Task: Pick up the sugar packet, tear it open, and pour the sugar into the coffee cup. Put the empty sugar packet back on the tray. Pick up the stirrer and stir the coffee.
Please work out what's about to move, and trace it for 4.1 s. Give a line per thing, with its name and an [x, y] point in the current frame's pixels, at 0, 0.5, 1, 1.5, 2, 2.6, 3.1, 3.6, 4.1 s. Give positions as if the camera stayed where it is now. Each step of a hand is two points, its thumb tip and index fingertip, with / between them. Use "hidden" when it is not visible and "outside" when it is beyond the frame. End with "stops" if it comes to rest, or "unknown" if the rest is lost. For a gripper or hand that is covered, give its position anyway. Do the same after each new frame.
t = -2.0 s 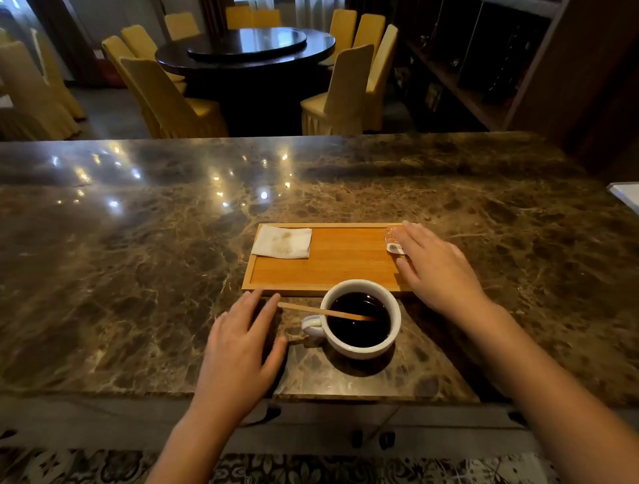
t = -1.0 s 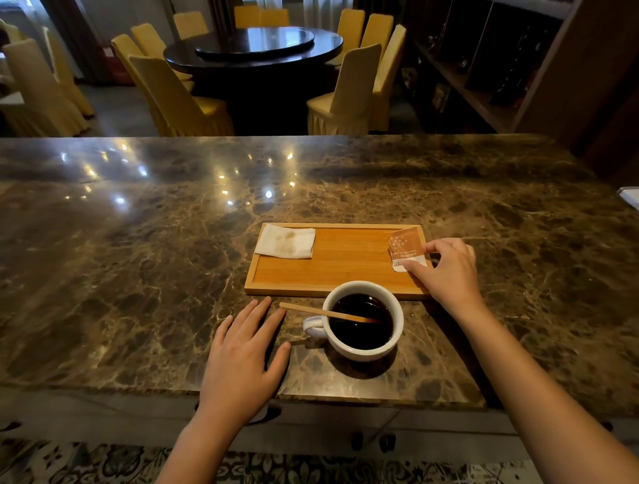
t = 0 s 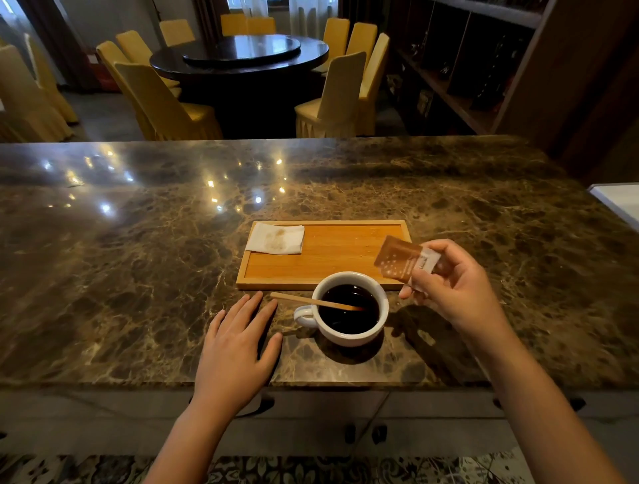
brown and white sugar packet: [405, 261] [376, 270] [376, 270] [392, 257] [391, 233] [384, 237] stops
wooden stirrer: [318, 302] [318, 302] [318, 302] [318, 302] [318, 302] [318, 302] [318, 302] [291, 298] [359, 277]
left hand: [279, 331]/[274, 296] [279, 332]/[274, 295] [279, 331]/[275, 295] [278, 332]/[275, 296] [279, 330]/[274, 296] [279, 330]/[275, 295] [281, 329]/[274, 291] [307, 324]/[313, 317] [303, 312]/[313, 307]
right hand: [411, 268]/[409, 253] [390, 270]/[385, 262] [388, 270]/[385, 248] [408, 256]/[409, 253] [400, 241]/[403, 237] [383, 256]/[378, 235] [380, 242]/[373, 227] [278, 301]/[268, 282] [350, 255]/[347, 252]

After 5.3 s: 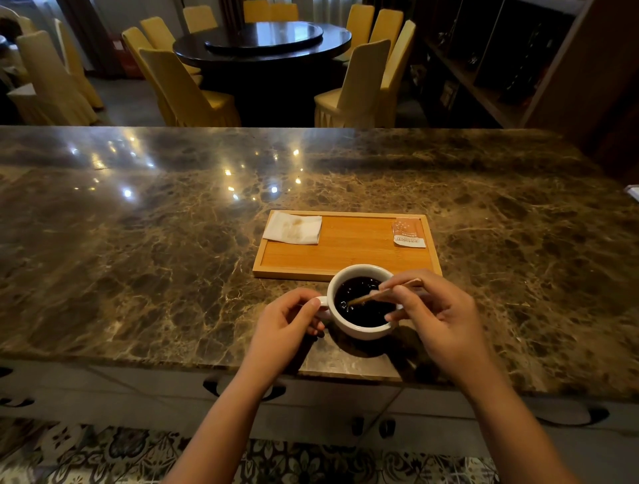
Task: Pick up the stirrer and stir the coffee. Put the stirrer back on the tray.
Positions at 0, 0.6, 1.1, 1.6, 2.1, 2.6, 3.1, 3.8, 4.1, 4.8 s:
wooden stirrer: [381, 292] [401, 301] [401, 292] [383, 290] [377, 303] [410, 294] [441, 256] [318, 197] [309, 215] [294, 251]
right hand: [398, 285]/[380, 285] [407, 289]/[394, 295] [408, 292]/[396, 291] [396, 290]/[381, 287] [390, 297]/[374, 299] [415, 287]/[403, 291] [465, 232]/[447, 225] [326, 185]/[320, 176] [288, 229]/[286, 229] [310, 251]/[309, 239]

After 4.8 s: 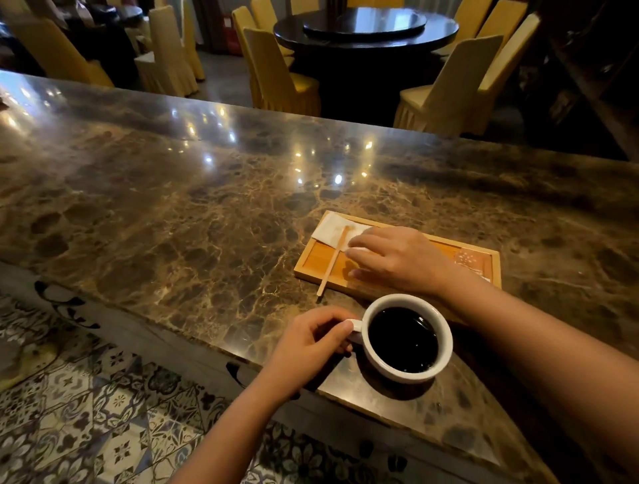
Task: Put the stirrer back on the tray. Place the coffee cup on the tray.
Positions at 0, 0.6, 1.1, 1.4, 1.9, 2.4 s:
white coffee cup: [405, 338] [405, 338] [407, 341] [420, 314] [421, 235] [417, 240]
left hand: [350, 323]/[363, 323] [357, 322]/[364, 334] [363, 321]/[366, 343] [370, 289]/[379, 311] [378, 220]/[386, 233] [381, 224]/[389, 235]
right hand: [356, 266]/[357, 251] [484, 362]/[530, 328] [487, 370]/[525, 330] stops

